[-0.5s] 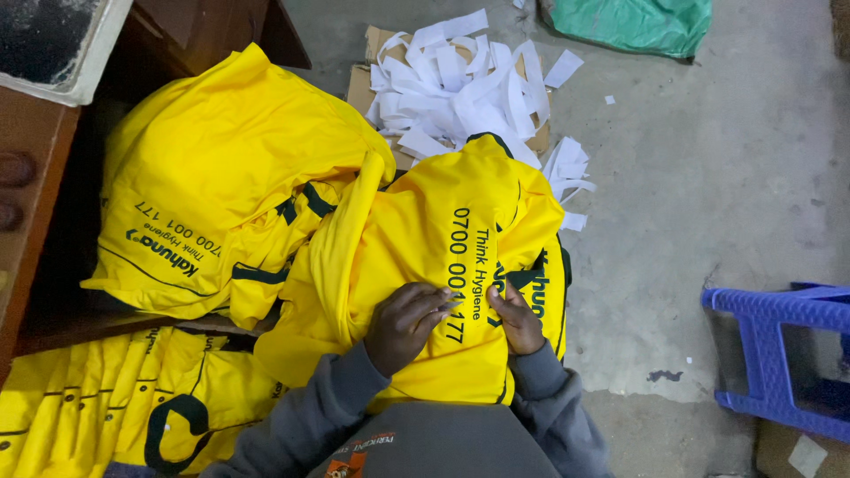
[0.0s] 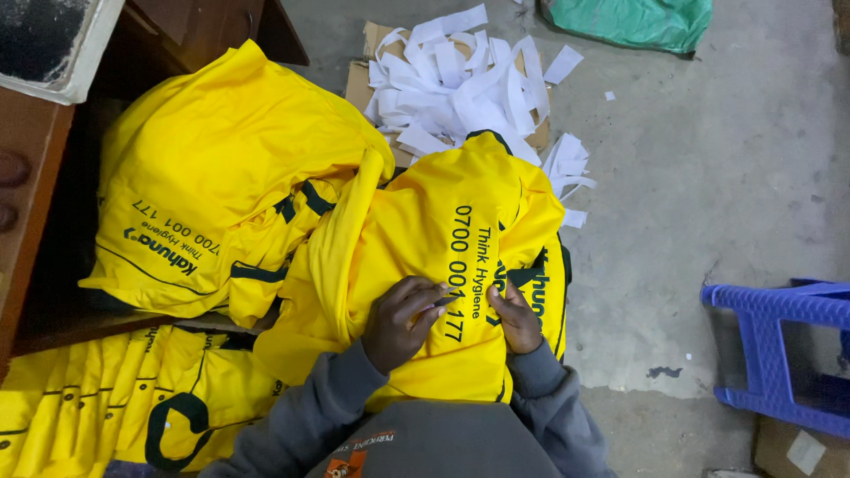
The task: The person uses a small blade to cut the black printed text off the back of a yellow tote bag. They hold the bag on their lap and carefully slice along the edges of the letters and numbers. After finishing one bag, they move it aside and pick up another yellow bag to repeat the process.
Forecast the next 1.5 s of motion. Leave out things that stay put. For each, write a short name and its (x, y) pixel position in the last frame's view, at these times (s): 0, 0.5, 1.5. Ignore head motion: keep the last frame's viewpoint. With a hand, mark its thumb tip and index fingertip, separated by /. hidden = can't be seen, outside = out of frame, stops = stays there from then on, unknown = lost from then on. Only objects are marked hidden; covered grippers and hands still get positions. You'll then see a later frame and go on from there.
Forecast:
small blade: (448, 299) (453, 299) (463, 312)
left hand: (446, 311)/(450, 299) (453, 308)/(454, 308) (461, 327)/(464, 314)
right hand: (499, 295)/(486, 267) (498, 295)/(486, 267) (493, 286)/(487, 284)

